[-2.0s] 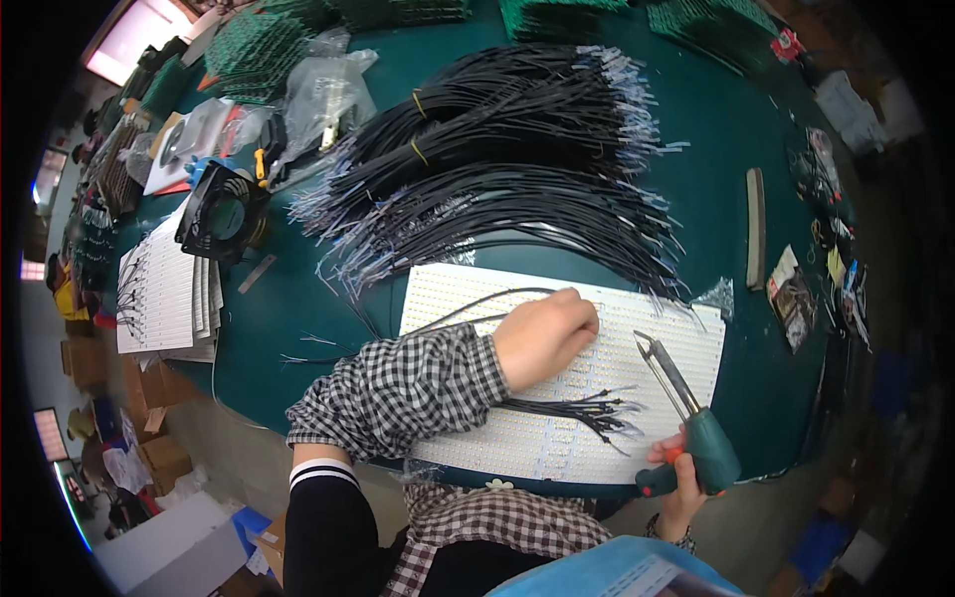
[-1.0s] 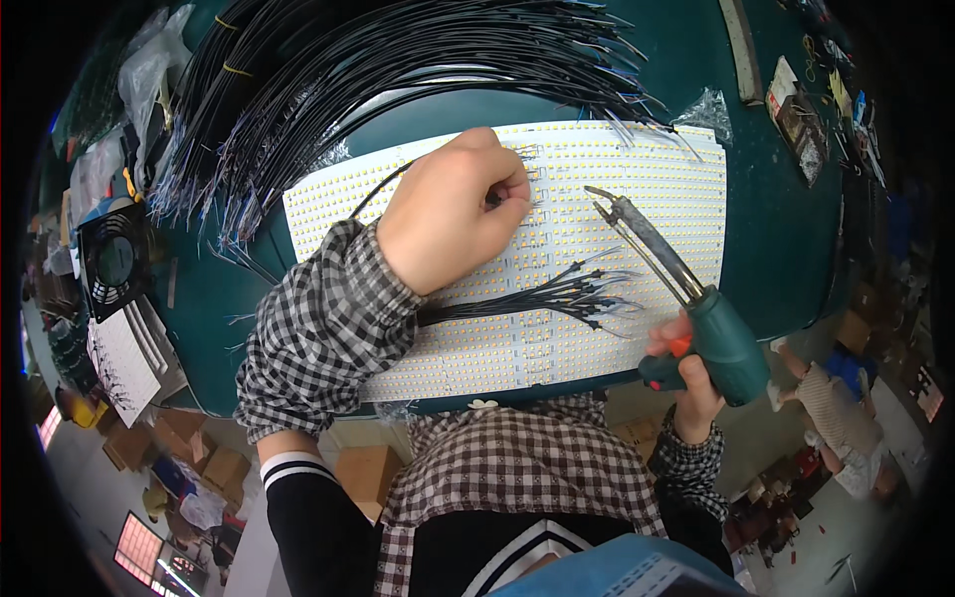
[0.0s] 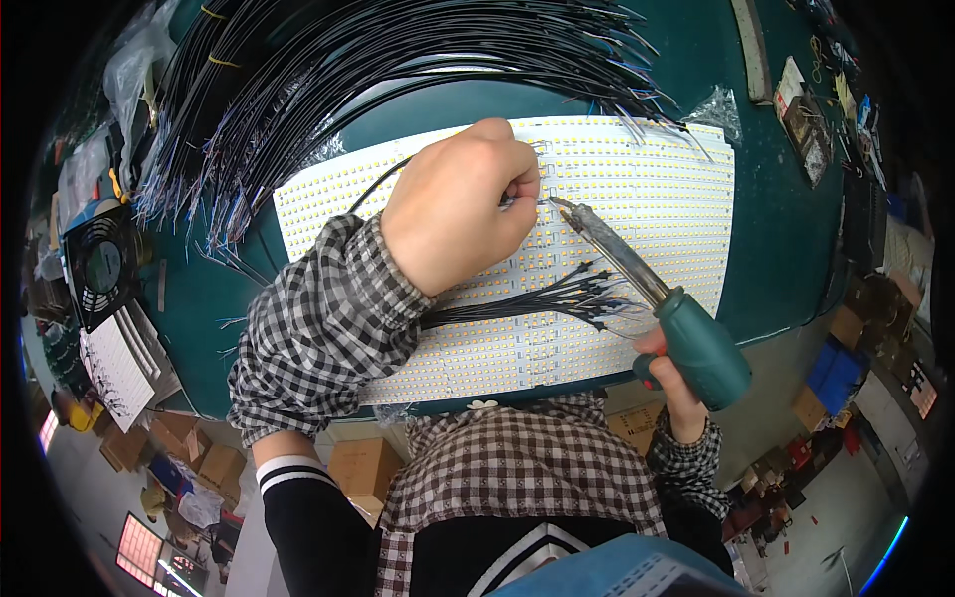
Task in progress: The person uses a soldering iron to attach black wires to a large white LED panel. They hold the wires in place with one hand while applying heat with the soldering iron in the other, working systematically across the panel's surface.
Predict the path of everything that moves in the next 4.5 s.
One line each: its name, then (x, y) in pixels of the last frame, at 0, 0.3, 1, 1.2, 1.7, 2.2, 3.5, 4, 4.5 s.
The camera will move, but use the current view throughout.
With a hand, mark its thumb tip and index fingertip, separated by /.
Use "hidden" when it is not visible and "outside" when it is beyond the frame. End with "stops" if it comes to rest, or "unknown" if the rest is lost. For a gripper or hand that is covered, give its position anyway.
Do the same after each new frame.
green soldering gun: (673, 306) (671, 304) (679, 306) (673, 304) (669, 304) (678, 304) (734, 308) (740, 299) (749, 315)
thin black cable: (507, 201) (507, 201) (507, 201) (507, 201) (507, 200) (507, 199) (436, 175) (455, 198) hidden
right hand: (631, 364)/(656, 311) (630, 364)/(653, 313) (635, 366)/(659, 312) (630, 365)/(655, 309) (625, 363)/(654, 309) (634, 367)/(658, 315) (708, 358)/(704, 310) (715, 341)/(713, 302) (724, 368)/(719, 309)

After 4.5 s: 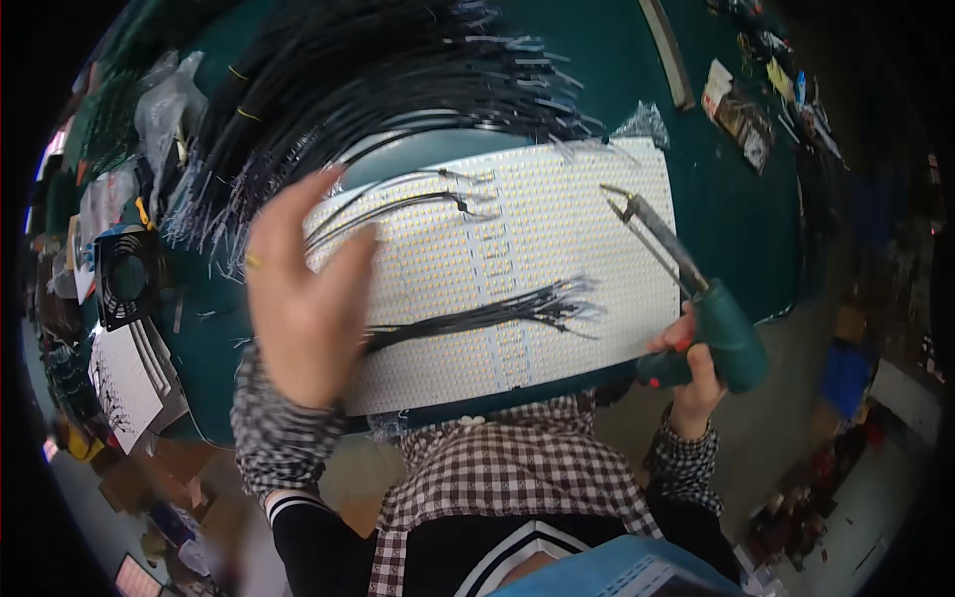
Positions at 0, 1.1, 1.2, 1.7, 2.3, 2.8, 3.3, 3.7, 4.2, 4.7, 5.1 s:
green soldering gun: (709, 296) (695, 281) (697, 280) (707, 289) (700, 286) (713, 296) (715, 295) (708, 288) (699, 297) (682, 301) (666, 308)
thin black cable: (340, 209) (315, 172) (320, 166) (332, 161) stops
thin black cable: (331, 234) (284, 193) (281, 179) (296, 172) stops
thin black cable: hidden (306, 220) (311, 222) (370, 324) (440, 238) (364, 235) (363, 295) stops
thin black cable: hidden hidden hidden hidden hidden hidden (450, 316) (461, 255) (477, 251) (460, 253) (461, 255)
left hand: (358, 251)/(362, 228) (240, 221)/(238, 204) (255, 209)/(259, 169) (271, 239)/(276, 187) (433, 279)/(438, 263) (384, 267)/(374, 261) (464, 324)/(458, 312) (465, 261)/(459, 240) (480, 262)/(470, 251) (476, 242)/(469, 234) (481, 245)/(472, 241)
right hand: (693, 347)/(683, 301) (683, 329)/(670, 287) (685, 332)/(673, 290) (695, 335)/(682, 297) (686, 332)/(675, 296) (698, 348)/(688, 299) (708, 352)/(685, 298) (700, 348)/(680, 294) (689, 356)/(672, 305) (672, 356)/(655, 312) (656, 362)/(637, 329)

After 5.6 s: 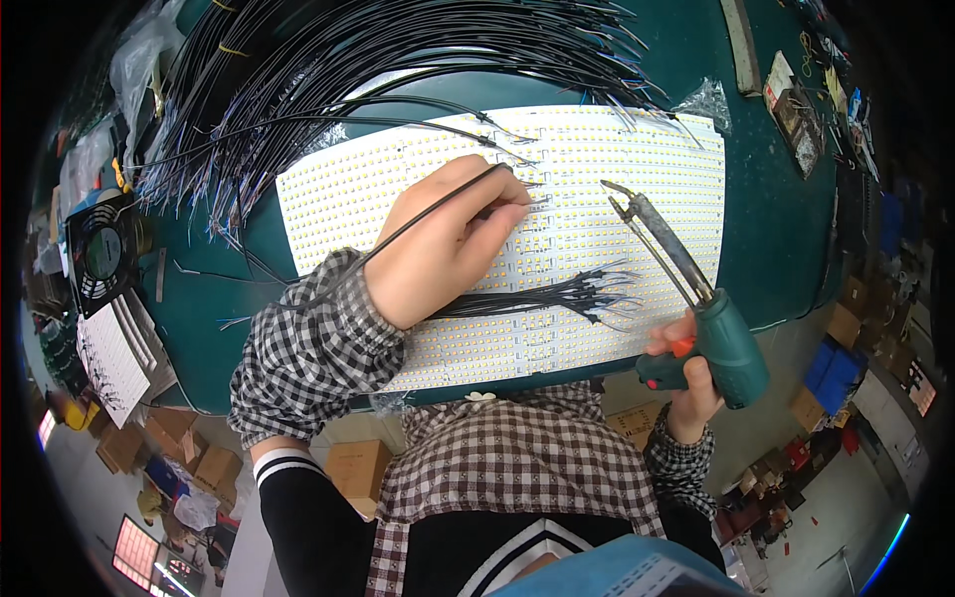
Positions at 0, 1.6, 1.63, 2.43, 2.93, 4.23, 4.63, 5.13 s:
green soldering gun: (712, 304) (705, 306) (705, 306) (696, 308) (693, 308) (656, 307) (667, 309) (693, 302)
thin black cable: (480, 216) (486, 211) (486, 211) (489, 209) (490, 210) (496, 207) (503, 212) (513, 219)
right hand: (694, 363)/(675, 317) (687, 364)/(675, 305) (687, 364)/(675, 305) (677, 368)/(658, 323) (674, 367)/(657, 321) (615, 365)/(642, 314) (623, 368)/(647, 319) (662, 362)/(655, 318)

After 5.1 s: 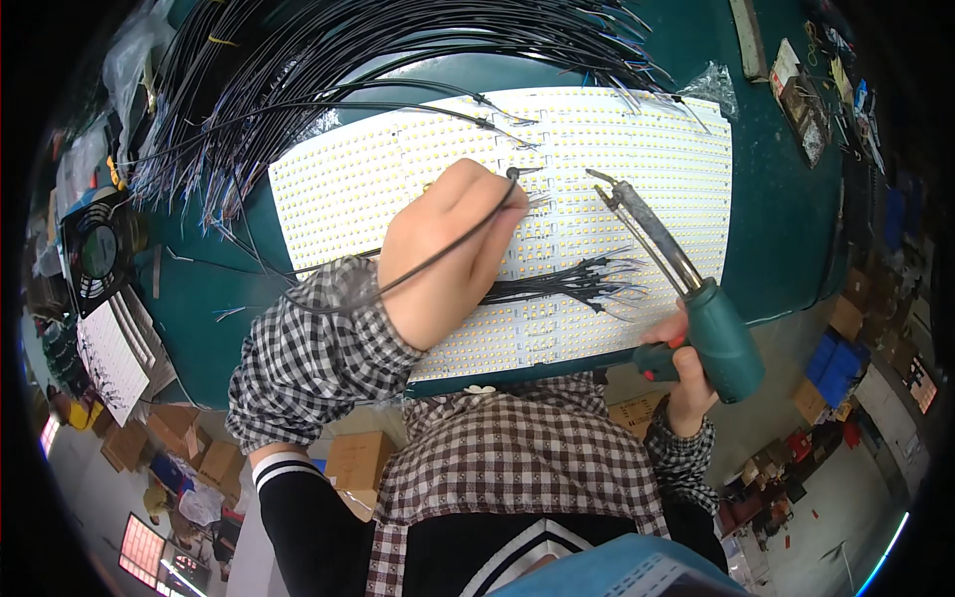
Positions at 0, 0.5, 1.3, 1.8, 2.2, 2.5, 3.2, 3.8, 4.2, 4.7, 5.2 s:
green soldering gun: (701, 294) (696, 296) (672, 301) (667, 299) (666, 300) (678, 301) (734, 306) (737, 302) (732, 301) (729, 300) (705, 310)
thin black cable: (515, 206) (488, 191) (495, 193) (496, 193) (497, 194) (497, 195) (340, 223) stops
thin black cable: hidden hidden hidden hidden hidden hidden (548, 276) (487, 242) (487, 233) (481, 225) (495, 218)
left hand: (513, 217)/(513, 201) (515, 190)/(510, 186) (518, 191)/(514, 185) (518, 192)/(514, 186) (519, 191)/(515, 186) (519, 191)/(515, 185) (545, 290)/(552, 271) (506, 238)/(515, 217) (512, 233)/(522, 215) (520, 220)/(509, 210) (514, 216)/(505, 212)
right hand: (670, 356)/(662, 310) (672, 354)/(667, 297) (628, 360)/(654, 307) (624, 358)/(651, 304) (624, 358)/(649, 308) (635, 358)/(654, 312) (706, 363)/(704, 298) (713, 360)/(710, 297) (709, 360)/(703, 298) (704, 358)/(698, 297) (681, 370)/(668, 321)

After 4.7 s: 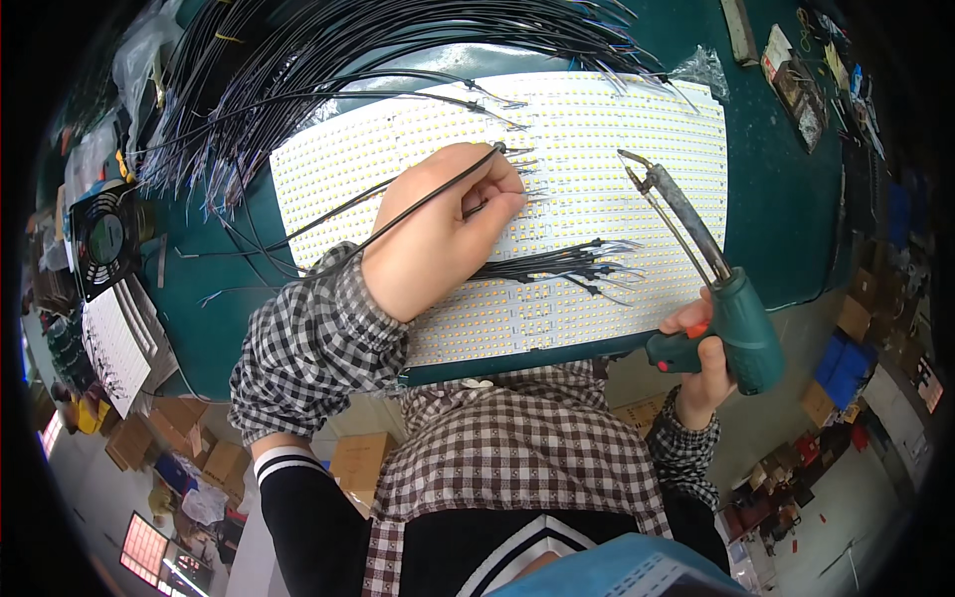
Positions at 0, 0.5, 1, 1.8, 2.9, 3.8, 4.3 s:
green soldering gun: (730, 284) (705, 294) (668, 302) (657, 298) (685, 298) (666, 301) (665, 301)
thin black cable: (475, 209) (487, 202) (487, 202) (487, 202) (495, 193) stops
right hand: (707, 343)/(699, 282) (683, 356)/(669, 308) (626, 362)/(651, 307) (618, 357)/(642, 307) (661, 356)/(658, 299) (624, 360)/(648, 309) (624, 358)/(649, 309)

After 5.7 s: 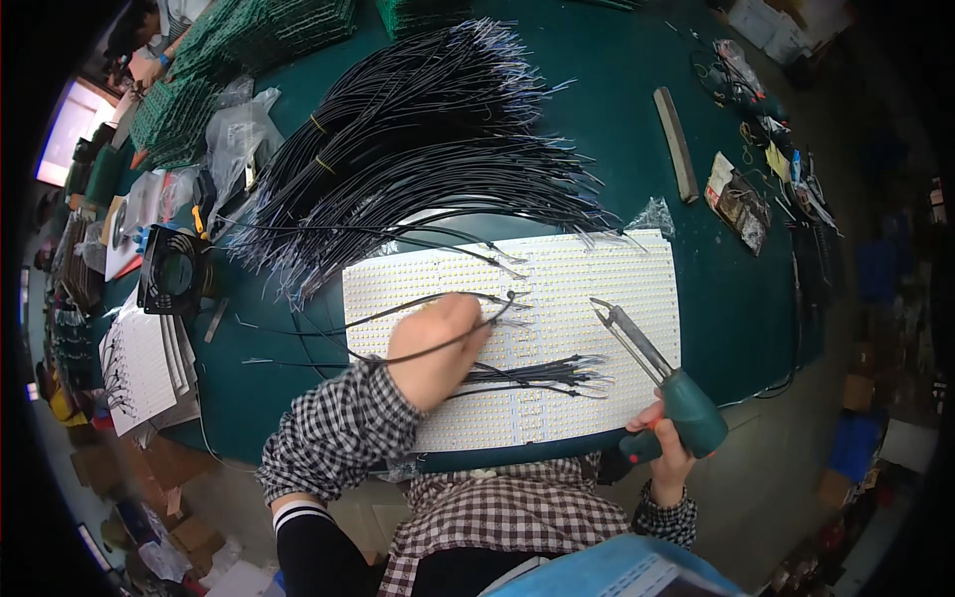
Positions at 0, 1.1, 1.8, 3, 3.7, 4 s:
green soldering gun: (675, 382) (690, 388) (695, 394) (662, 400) (643, 414) (636, 418)
thin black cable: hidden (495, 351) (523, 332) (500, 335) stops
left hand: (486, 335)/(476, 321) (486, 360)/(486, 347) (526, 335)/(524, 324) (513, 338)/(508, 331) stops
right hand: (658, 422)/(654, 389) (676, 427)/(667, 392) (679, 443)/(674, 396) (647, 446)/(634, 413) (621, 458)/(621, 428) (602, 467)/(622, 423)

